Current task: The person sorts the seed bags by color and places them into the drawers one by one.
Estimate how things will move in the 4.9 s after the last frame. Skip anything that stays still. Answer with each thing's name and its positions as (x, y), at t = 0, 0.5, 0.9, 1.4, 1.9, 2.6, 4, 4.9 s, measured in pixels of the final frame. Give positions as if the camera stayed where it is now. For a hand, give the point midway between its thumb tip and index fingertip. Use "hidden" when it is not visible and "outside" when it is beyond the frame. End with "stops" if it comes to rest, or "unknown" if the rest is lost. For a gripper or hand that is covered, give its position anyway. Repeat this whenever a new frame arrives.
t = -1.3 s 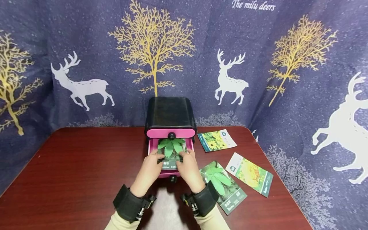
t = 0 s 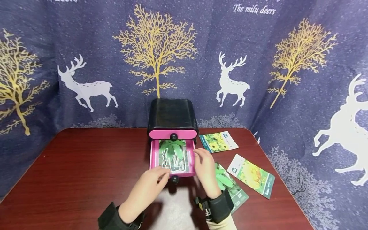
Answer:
green leaf seed packet: (227, 187) (227, 187) (227, 187) (220, 185) (216, 189) (220, 176) (178, 172) (173, 157)
left hand: (169, 175) (177, 186) (177, 186) (176, 185) (175, 184) (177, 185) (170, 177) (159, 161)
right hand: (194, 153) (217, 164) (225, 181) (225, 187) (223, 187) (236, 171) (190, 166) (183, 158)

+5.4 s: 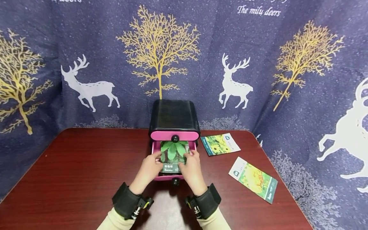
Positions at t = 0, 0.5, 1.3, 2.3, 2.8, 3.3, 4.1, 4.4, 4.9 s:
pink drawer with black knob: (174, 160) (174, 160) (175, 161) (174, 160) (175, 158) (175, 153) (174, 149) (174, 147) (174, 146)
left hand: (160, 160) (165, 163) (157, 137) (156, 129) stops
right hand: (180, 161) (179, 163) (178, 176) (173, 183) (174, 177) (173, 167) (172, 153) (172, 149) (173, 149)

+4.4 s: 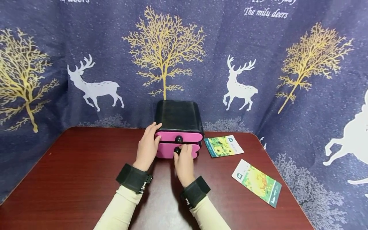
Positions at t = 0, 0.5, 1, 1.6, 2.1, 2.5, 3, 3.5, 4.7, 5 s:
pink drawer with black knob: (173, 155) (173, 155) (176, 155) (177, 159) (177, 164) (178, 165) (175, 163) stops
orange marigold seed packet: (256, 182) (256, 182) (256, 182) (256, 182) (256, 182) (256, 182) (256, 182) (256, 181) (233, 187) (221, 184)
right hand: (176, 150) (177, 150) (176, 158) (177, 163) (176, 176) (177, 178) (191, 176) (244, 172) (238, 181) (229, 180)

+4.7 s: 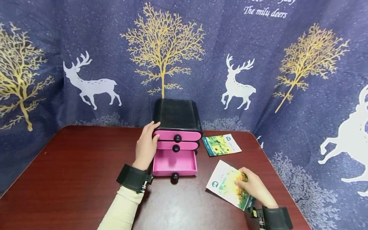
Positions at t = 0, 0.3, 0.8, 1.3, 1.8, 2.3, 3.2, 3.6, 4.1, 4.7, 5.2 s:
orange marigold seed packet: (231, 186) (220, 183) (209, 183) (193, 195) (182, 188) (180, 170) (176, 163) (175, 164) (174, 160) stops
left hand: (158, 129) (158, 129) (152, 133) (184, 181) (166, 179) (155, 167) (156, 167) (157, 166) (157, 161) stops
right hand: (236, 179) (227, 179) (216, 179) (198, 191) (202, 175) (197, 172) (192, 164) (189, 165) (187, 164) (187, 167) (186, 168)

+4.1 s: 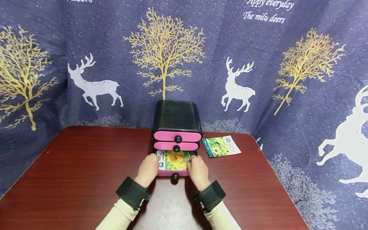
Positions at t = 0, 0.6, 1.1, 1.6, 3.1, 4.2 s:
left hand: (158, 161) (158, 162) (159, 162) (169, 162) (175, 179) (175, 179)
right hand: (187, 164) (188, 167) (187, 168) (185, 167) (232, 149) (238, 156)

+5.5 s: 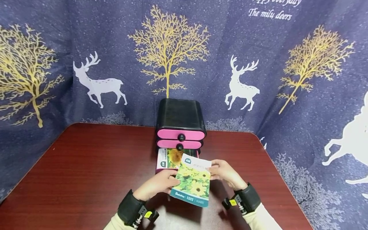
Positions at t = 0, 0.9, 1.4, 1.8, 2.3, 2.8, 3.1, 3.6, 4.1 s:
yellow sunflower seed packet: (193, 180) (179, 165) (180, 159) stops
left hand: (182, 181) (163, 166) (168, 161) (167, 159) (165, 161) (164, 143) (165, 131) stops
right hand: (206, 169) (191, 170) (190, 160) (187, 159) (186, 161) (185, 177) (179, 183) (177, 181) (178, 177)

